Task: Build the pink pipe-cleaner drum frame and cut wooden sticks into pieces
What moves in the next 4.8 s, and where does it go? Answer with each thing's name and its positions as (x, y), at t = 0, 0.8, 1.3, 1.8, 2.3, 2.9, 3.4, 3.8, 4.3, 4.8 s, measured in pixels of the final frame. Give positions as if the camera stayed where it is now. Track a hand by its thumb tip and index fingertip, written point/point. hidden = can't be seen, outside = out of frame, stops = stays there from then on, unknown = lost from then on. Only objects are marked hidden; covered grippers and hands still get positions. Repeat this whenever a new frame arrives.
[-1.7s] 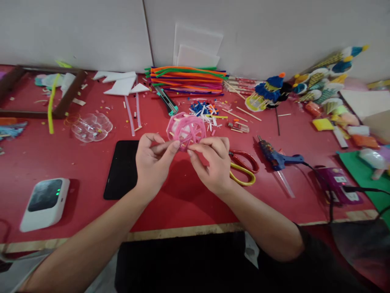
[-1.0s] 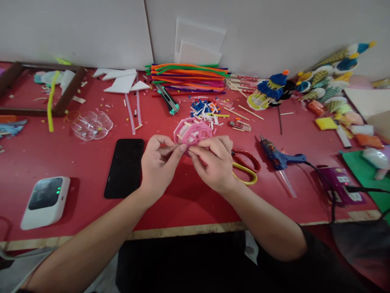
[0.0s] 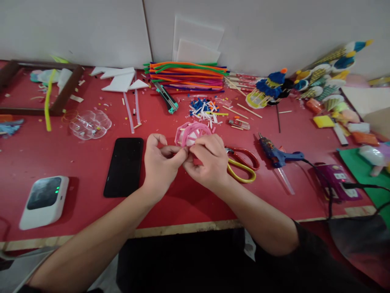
pink pipe-cleaner drum frame: (193, 136) (169, 128) (178, 132) (184, 147) (184, 141) (180, 151) (177, 148) (175, 150) (184, 143) (188, 140)
left hand: (185, 151)/(164, 146) (166, 140)/(146, 140) (162, 131)/(150, 133) (170, 138)/(171, 137) (177, 141)/(177, 139) (174, 144)/(172, 141) (165, 137)/(168, 134) (166, 135)/(166, 133) (171, 138)/(173, 131) (180, 149)/(185, 141)
right hand: (188, 152)/(189, 161) (210, 144)/(207, 150) (213, 137)/(213, 149) (212, 132)/(213, 120) (176, 154)/(176, 156) (237, 51)/(224, 68) (184, 111)/(184, 119) (186, 136)/(184, 137) (192, 139)/(188, 131) (193, 150)/(185, 140)

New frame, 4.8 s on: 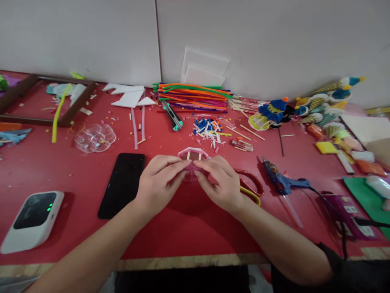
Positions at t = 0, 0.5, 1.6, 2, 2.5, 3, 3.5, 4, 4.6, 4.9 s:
pink pipe-cleaner drum frame: (193, 163) (194, 167) (183, 162) (191, 160) (188, 162) (186, 166) (181, 173) (180, 173) (182, 173) (183, 171)
left hand: (184, 171)/(191, 164) (186, 172)/(190, 164) (174, 152)/(175, 150) (179, 157)/(181, 149) (178, 158)/(179, 152) (178, 157)/(175, 160) (171, 157)/(173, 164) (162, 153)/(169, 156) (168, 156)/(170, 161) (178, 163)/(172, 158)
right hand: (199, 173)/(191, 164) (201, 171)/(192, 165) (201, 166)/(199, 172) (210, 155)/(207, 162) (202, 161)/(207, 175) (200, 163)/(205, 177) (205, 128)/(200, 121) unknown

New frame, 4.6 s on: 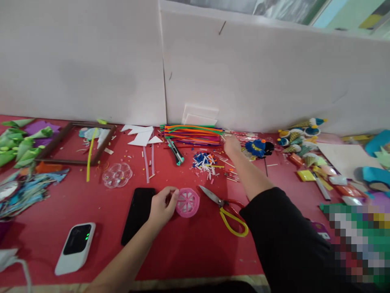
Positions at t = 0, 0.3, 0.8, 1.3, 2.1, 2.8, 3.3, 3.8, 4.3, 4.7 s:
pink pipe-cleaner drum frame: (187, 202) (187, 201) (188, 200) (182, 188) (176, 179) stops
scissors with yellow and red handles: (224, 208) (224, 208) (224, 208) (224, 208) (224, 208) (224, 208) (224, 208) (224, 208) (227, 207) (234, 224)
long wooden stick: hidden hidden (263, 175) (255, 182) (247, 172) stops
short wooden stick piece: hidden hidden hidden hidden hidden (203, 197) (196, 203) (202, 214) (198, 205) (195, 208)
left hand: (177, 192)/(178, 195) (184, 198)/(179, 192) (182, 196)/(180, 191) (174, 187)/(171, 183) (168, 188)/(160, 181) (201, 208)/(201, 201) (196, 206)/(195, 209) (203, 217)/(203, 219) (201, 208)/(200, 208) (199, 210)/(198, 209)

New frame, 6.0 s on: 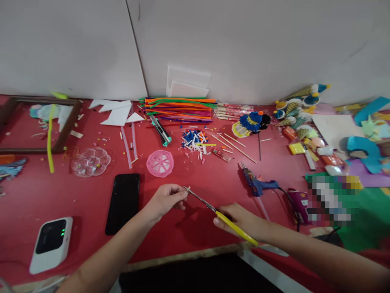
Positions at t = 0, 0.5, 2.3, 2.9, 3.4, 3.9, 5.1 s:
scissors with yellow and red handles: (218, 213) (216, 209) (214, 202) (214, 204) stops
left hand: (189, 194)/(185, 198) (186, 192)/(183, 200) (183, 189)/(181, 190) stops
right hand: (211, 222)/(226, 226) (208, 214)/(225, 223) (216, 210)/(224, 213) (213, 214)/(225, 216) (203, 203)/(224, 223) (201, 205)/(224, 221) (203, 204)/(221, 227)

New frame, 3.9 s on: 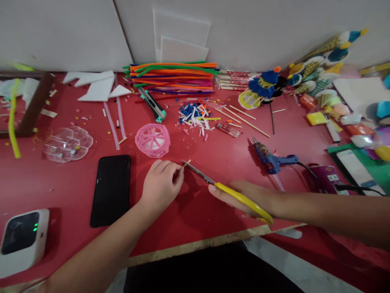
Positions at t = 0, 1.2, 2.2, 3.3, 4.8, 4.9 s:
scissors with yellow and red handles: (218, 185) (218, 185) (217, 187) (209, 176) (213, 175) (213, 175)
short wooden stick piece: (186, 164) (186, 165) (185, 166) (178, 161) stops
left hand: (181, 171)/(180, 173) (182, 172)/(180, 174) (181, 173)/(181, 170) (174, 169)/(174, 168) (174, 168)/(178, 168) (174, 168)/(178, 168)
right hand: (204, 187)/(234, 205) (206, 185)/(231, 212) (218, 198)/(230, 204) (212, 179)/(216, 177) stops

